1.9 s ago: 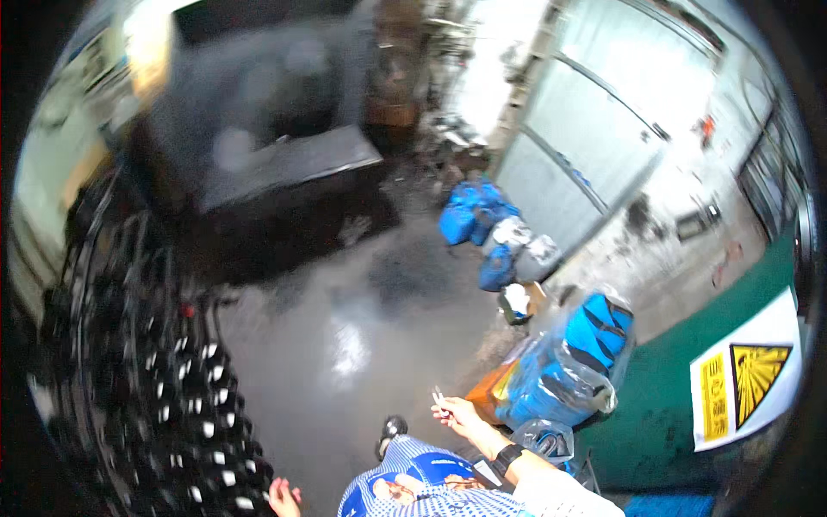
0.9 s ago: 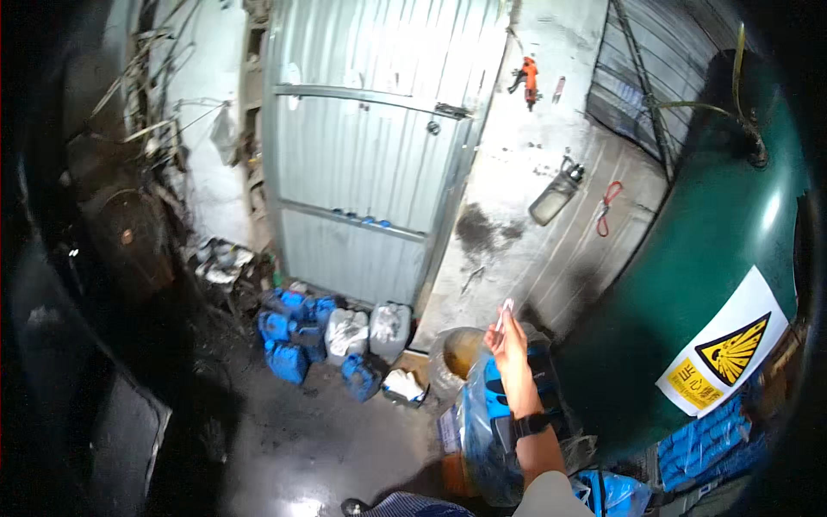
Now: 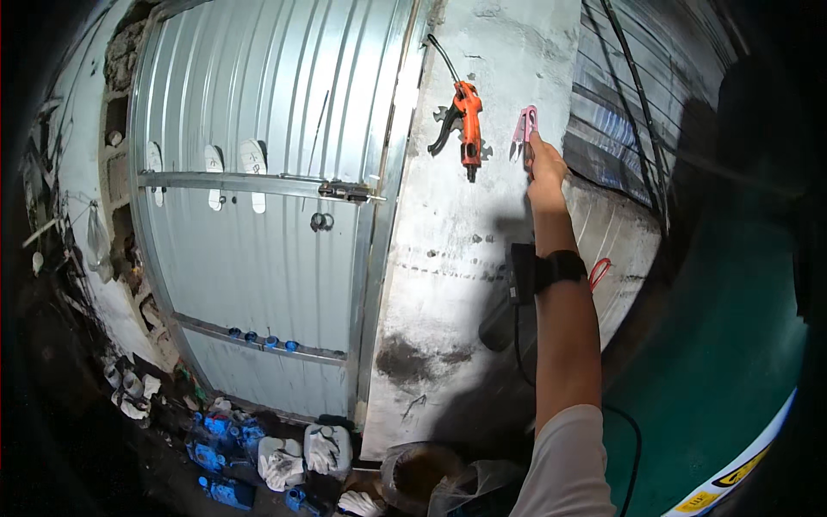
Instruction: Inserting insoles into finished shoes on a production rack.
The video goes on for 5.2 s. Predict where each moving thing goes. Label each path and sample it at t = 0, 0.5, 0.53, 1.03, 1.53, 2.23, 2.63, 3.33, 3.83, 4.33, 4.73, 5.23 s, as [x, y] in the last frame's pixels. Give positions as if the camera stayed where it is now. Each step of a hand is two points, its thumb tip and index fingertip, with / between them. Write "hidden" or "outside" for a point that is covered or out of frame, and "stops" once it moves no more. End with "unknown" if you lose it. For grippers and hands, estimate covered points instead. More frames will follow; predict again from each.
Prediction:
left hand: outside [247, 505]/[242, 498] [243, 501]/[239, 494] [305, 491]/[311, 482] outside outside outside outside outside outside outside unknown
right hand: [532, 132]/[528, 142] [536, 175]/[529, 179] [518, 201]/[512, 206] outside unknown

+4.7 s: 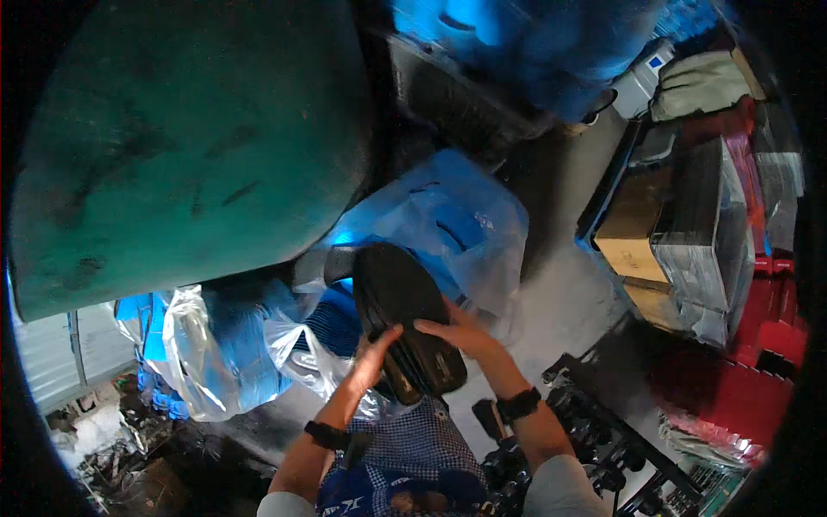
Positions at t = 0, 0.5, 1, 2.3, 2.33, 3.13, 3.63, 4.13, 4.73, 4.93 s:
stack of black and blue insoles: [406, 321] [418, 426] [301, 434] [327, 414] [328, 414] [297, 425] outside outside outside outside
black and blue insole: hidden [349, 271] [349, 271] hidden hidden [379, 450] outside outside outside outside
left hand: [395, 325]/[392, 314] [412, 417]/[389, 369] [306, 422]/[310, 403] [343, 424]/[336, 406] [343, 424]/[336, 406] [309, 411]/[316, 384] [380, 512]/[393, 476] outside outside outside
right hand: [418, 324]/[426, 292] [411, 431]/[449, 386] [403, 333]/[421, 304] [358, 269]/[355, 222] [358, 270]/[355, 223] [420, 425]/[460, 372] outside outside outside outside

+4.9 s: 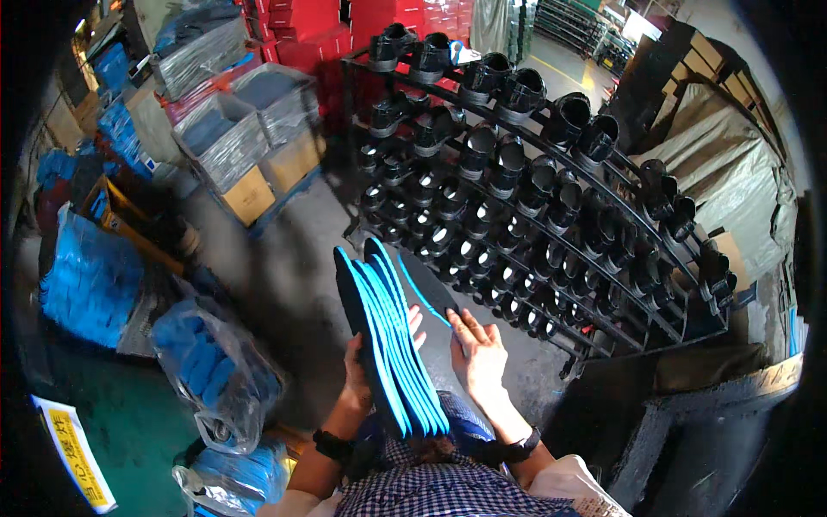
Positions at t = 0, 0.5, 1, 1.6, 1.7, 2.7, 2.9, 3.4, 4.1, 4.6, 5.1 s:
stack of black and blue insoles: [390, 341] [365, 300] [384, 286] [420, 269] [434, 270] [516, 278] [508, 267] [513, 253] [617, 334] [639, 333] [633, 332]
black and blue insole: [430, 297] [392, 264] [442, 263] [456, 267] [470, 270] [560, 278] [554, 268] [532, 293] [592, 352] [622, 383] [682, 330]
left hand: [354, 330]/[402, 307] [331, 287]/[379, 280] [360, 264]/[395, 273] [434, 280]/[430, 270] [447, 281]/[441, 268] [532, 288]/[525, 284] [522, 277]/[517, 272] [488, 244]/[497, 248] [611, 321]/[613, 333] [625, 317]/[629, 332] [626, 336]/[630, 325]
right hand: [460, 337]/[453, 313] [407, 318]/[404, 282] [437, 305]/[455, 279] [453, 312]/[488, 281] [472, 308]/[503, 280] [559, 299]/[563, 297] [556, 289]/[557, 285] [527, 284]/[538, 261] [573, 364]/[590, 348] [605, 367]/[615, 349] [680, 323]/[680, 326]

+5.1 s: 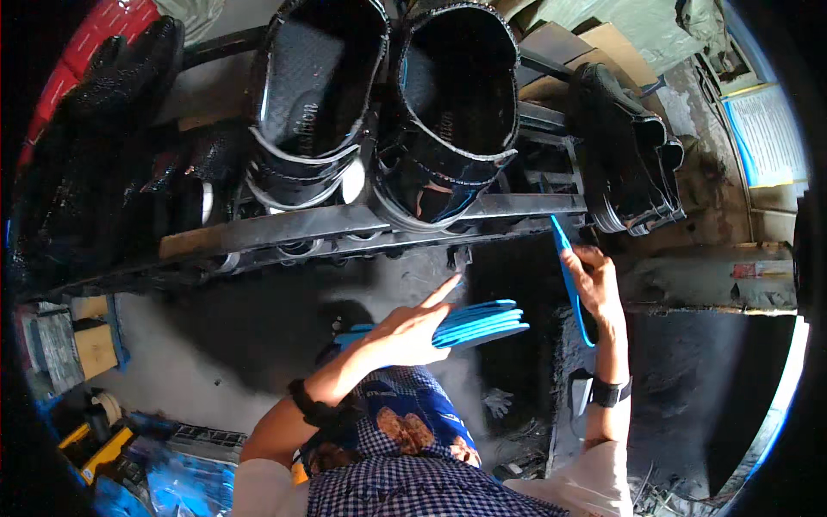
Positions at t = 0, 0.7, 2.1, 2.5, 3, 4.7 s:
stack of black and blue insoles: [459, 326] [463, 264] [485, 277] [435, 306] [413, 325] [343, 287]
black and blue insole: [571, 279] [568, 262] hidden hidden hidden hidden
left hand: [443, 347]/[451, 312] [493, 272]/[504, 240] [494, 287]/[504, 242] [446, 324]/[442, 303] [414, 332]/[409, 316] [369, 290]/[369, 254]
right hand: [564, 256]/[568, 250] [555, 240]/[552, 243] [533, 203]/[523, 183] [473, 324]/[495, 277] [497, 310]/[511, 261] [404, 204]/[396, 190]

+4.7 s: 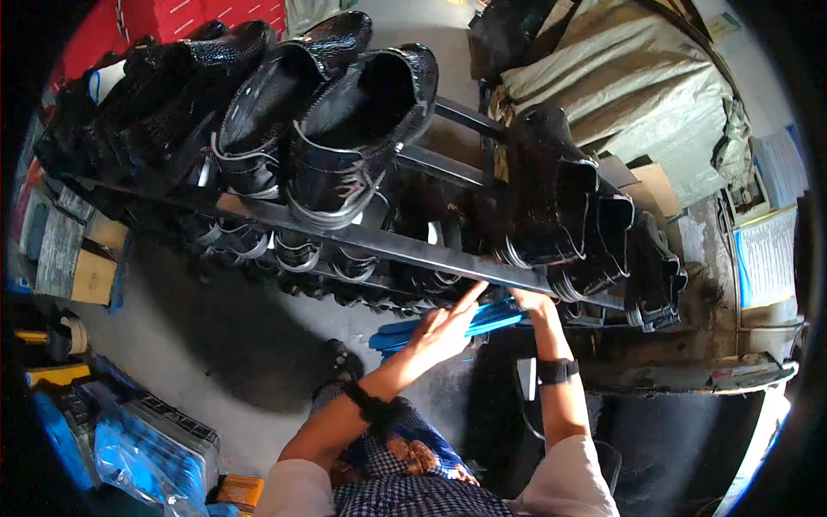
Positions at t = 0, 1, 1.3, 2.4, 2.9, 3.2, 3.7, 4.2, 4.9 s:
stack of black and blue insoles: [446, 326] [343, 377] [319, 329] [320, 329] [284, 362] [270, 360] [221, 315] [221, 283] [229, 288]
black and blue insole: hidden [447, 380] [417, 316] hidden hidden hidden hidden hidden hidden
black and blue insole: hidden hidden hidden hidden [294, 357] [325, 372] [288, 314] [287, 272] hidden
left hand: [467, 332]/[475, 306] [350, 378]/[328, 353] [343, 336]/[343, 310] [320, 332]/[318, 299] [258, 328]/[285, 332] [262, 358]/[272, 341] [218, 334]/[214, 296] [229, 288]/[244, 267] [216, 303]/[221, 269]
right hand: [504, 276]/[498, 264] [466, 378]/[447, 345] [409, 296]/[406, 283] [414, 261]/[417, 253] [304, 388]/[322, 359] [338, 381]/[340, 365] [271, 332]/[311, 282] [277, 222]/[274, 204] [283, 223]/[286, 214]

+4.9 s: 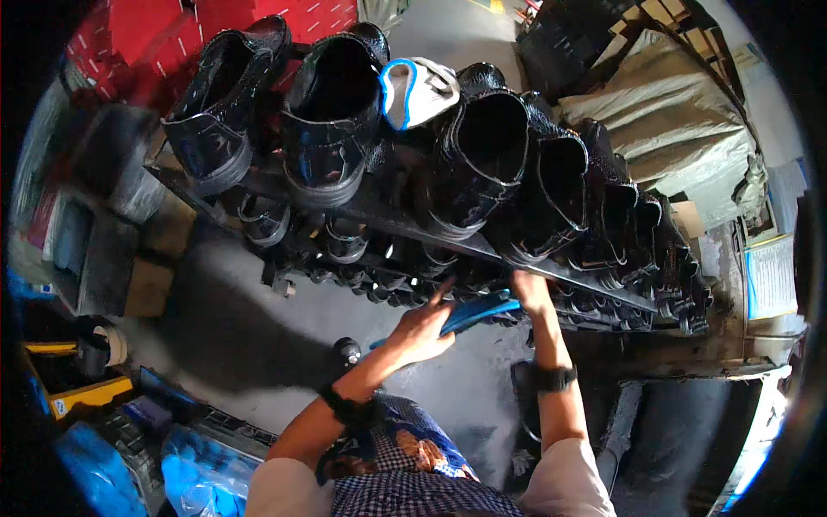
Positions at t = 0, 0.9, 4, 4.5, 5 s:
stack of black and blue insoles: [455, 318] [411, 383] [390, 303] [384, 299] [393, 306]
left hand: [437, 332]/[440, 301] [409, 380]/[399, 363] [410, 312]/[422, 283] stops
right hand: [498, 262]/[493, 253] [500, 388]/[510, 359] unknown

